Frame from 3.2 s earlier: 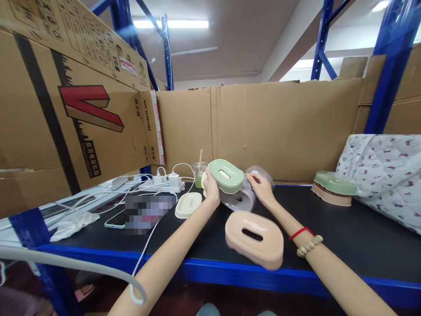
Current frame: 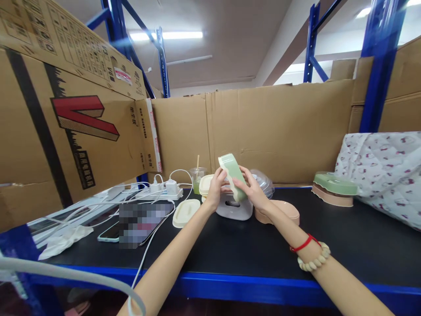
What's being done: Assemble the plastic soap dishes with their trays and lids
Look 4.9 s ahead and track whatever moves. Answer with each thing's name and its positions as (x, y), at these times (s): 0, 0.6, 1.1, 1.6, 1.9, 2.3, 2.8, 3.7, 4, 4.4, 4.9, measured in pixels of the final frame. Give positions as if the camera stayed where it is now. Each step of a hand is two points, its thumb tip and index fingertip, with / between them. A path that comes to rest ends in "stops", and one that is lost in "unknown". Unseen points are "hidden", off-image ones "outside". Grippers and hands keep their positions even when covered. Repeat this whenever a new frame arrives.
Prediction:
green soap dish base: (234, 176) (267, 185) (274, 207) (262, 210) stops
cream drain tray: (227, 179) (203, 172) (202, 171) (211, 171) (212, 178) (215, 178) (207, 181) stops
green soap dish base: (335, 184) (335, 184) (335, 184) (335, 184) (335, 184) (335, 184) (334, 184) (292, 166) (246, 179) (241, 183) (217, 168)
clear plastic lid: (336, 176) (336, 176) (336, 176) (336, 176) (336, 176) (336, 176) (335, 176) (294, 159) (248, 169) (253, 170) (260, 177)
left hand: (225, 168)/(230, 168) (196, 166)/(204, 164) (197, 169)/(200, 168) (208, 174)/(204, 173) (211, 174)/(207, 179) (207, 180)/(209, 175) (226, 183)/(231, 179) (239, 181)/(240, 177) (247, 183)/(232, 164) (243, 179)/(229, 168) (209, 160)/(206, 170)
right hand: (232, 177)/(231, 167) (265, 192)/(261, 174) (272, 217)/(261, 199) (261, 182)/(263, 179) (262, 183)/(263, 182) (277, 176)/(274, 174) (304, 182)/(322, 173) (285, 171)/(306, 163) (254, 187)/(257, 167) (264, 176)/(256, 167) (257, 182)/(262, 173)

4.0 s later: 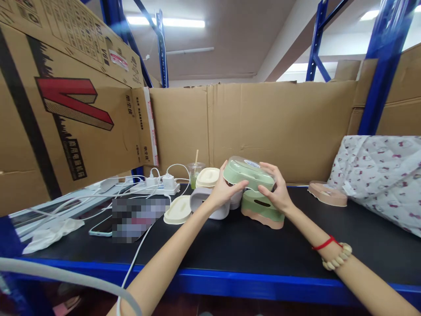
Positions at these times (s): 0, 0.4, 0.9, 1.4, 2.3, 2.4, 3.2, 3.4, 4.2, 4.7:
green soap dish base: (249, 176) (243, 180) (219, 163) (225, 165) (239, 175) (239, 175) (254, 159) (256, 177) (267, 200) (266, 201)
clear plastic lid: (250, 166) (255, 167) (260, 174) (255, 175) (260, 179) stops
cream drain tray: hidden hidden hidden hidden (229, 178) (229, 178) (221, 169) (216, 167) (213, 170) (213, 173)
left hand: (248, 180)/(233, 160) (244, 176)/(230, 164) (210, 155)/(206, 166) (221, 158)/(211, 160) (233, 168)/(223, 163) (233, 167)/(223, 164) (207, 154)/(209, 155) (202, 154)/(200, 158) (223, 173)/(205, 165) (220, 176)/(210, 173)
right hand: (255, 185)/(258, 164) (265, 174)/(257, 164) (256, 179)/(261, 170) (249, 169)/(249, 168) (242, 177)/(234, 168) (243, 176)/(234, 169) (259, 162)/(252, 158) (254, 175)/(253, 167) (259, 191)/(255, 181) (268, 172)/(269, 176)

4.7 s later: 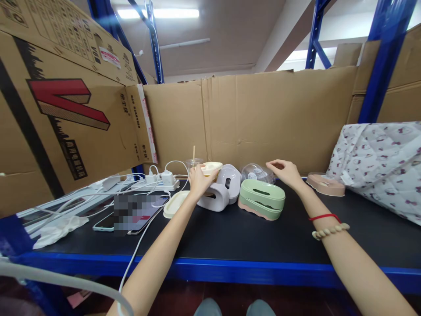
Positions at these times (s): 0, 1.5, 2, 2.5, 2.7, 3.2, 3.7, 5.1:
pink soap dish base: (326, 186) hidden hidden (290, 188) (288, 190) (288, 190) (288, 190) (291, 186)
clear plastic lid: (327, 179) hidden hidden (289, 178) (293, 170) (274, 165) hidden (259, 175)
left hand: (216, 171)/(207, 168) (222, 174)/(224, 174) (224, 178)/(227, 177) (225, 178)/(228, 178) (227, 178)/(229, 179) (229, 179)/(231, 179) (229, 178)/(231, 179) (253, 200)/(252, 191)

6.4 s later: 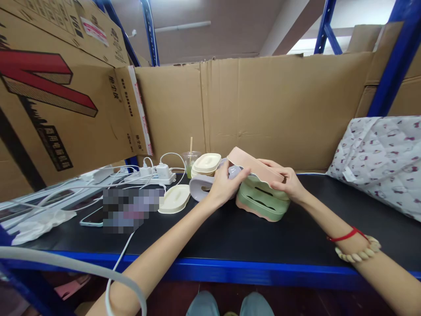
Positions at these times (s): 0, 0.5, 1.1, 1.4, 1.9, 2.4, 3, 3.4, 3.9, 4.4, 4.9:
pink soap dish base: (255, 166) (253, 166) (266, 153) (271, 152) (271, 160) (274, 158) (257, 177) (257, 179) (257, 181) (256, 181) (260, 172)
cream drain tray: hidden hidden (245, 166) (224, 153) (213, 152) (207, 151) (206, 159) stops
left hand: (249, 168)/(241, 164) (249, 165)/(236, 155) (239, 157)/(233, 151) (231, 156)/(206, 144) (222, 155)/(197, 144) (216, 156)/(194, 152) (212, 164)/(198, 159) (213, 164)/(200, 159) (213, 164)/(202, 157) (208, 158)/(204, 154) (235, 171)/(236, 172)
right hand: (267, 186)/(256, 176) (271, 179)/(257, 179) (287, 157)/(258, 162) (278, 159)/(272, 156) (290, 156)/(272, 160) (297, 153)/(274, 156) (264, 185)/(257, 178) (264, 186)/(258, 180) (264, 186)/(258, 180) (263, 189)/(258, 180) (261, 179)/(260, 176)

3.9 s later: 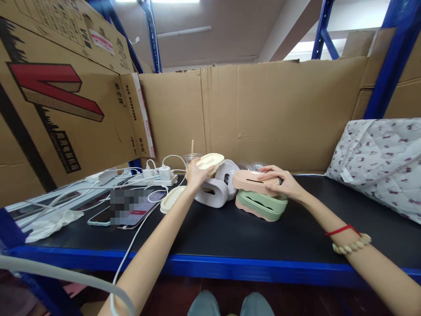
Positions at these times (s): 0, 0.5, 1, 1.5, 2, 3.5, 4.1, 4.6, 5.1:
pink soap dish base: (255, 182) (254, 181) (258, 173) (259, 150) (223, 145) (250, 154) (247, 151) (251, 150) (243, 152)
cream drain tray: (209, 162) (209, 161) (207, 161) (207, 161) (207, 161) (210, 161) (224, 154) (228, 156) (223, 157)
left hand: (214, 166)/(203, 159) (208, 160)/(204, 156) (234, 172)/(235, 174) (236, 164)/(239, 173) (223, 151)/(217, 153) (216, 166)/(206, 159) (238, 173)/(217, 144) (245, 177)/(220, 143) (235, 162)/(229, 156)
right hand: (263, 187)/(257, 181) (261, 189)/(256, 181) (259, 180)/(258, 177) (248, 175)/(250, 164) (223, 167)/(224, 163) (250, 156)/(253, 156) (243, 154)/(242, 151) (247, 152)/(256, 145) (235, 161)/(253, 141)

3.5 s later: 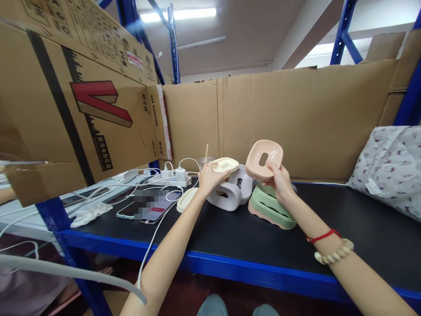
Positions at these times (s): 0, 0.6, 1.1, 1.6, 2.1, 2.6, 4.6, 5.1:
pink soap dish base: (264, 160) (261, 157) (265, 155) (257, 158) (254, 163) (252, 166) (233, 165) (236, 165)
cream drain tray: (224, 165) (239, 159) (243, 161) (237, 162) (237, 167) (234, 158) (232, 164) (235, 164)
left hand: (229, 170)/(219, 163) (252, 178)/(233, 150) (260, 182)/(236, 149) (249, 167)/(243, 161) (236, 156)/(249, 163) (245, 158)/(249, 158) (224, 162)/(223, 162) (232, 162)/(226, 160)
right hand: (264, 162)/(267, 162) (258, 159)/(256, 157) (262, 158)/(270, 151) (249, 166)/(267, 147) (259, 160)/(257, 152) (256, 163)/(257, 150) (271, 182)/(275, 181) (269, 181)/(272, 181)

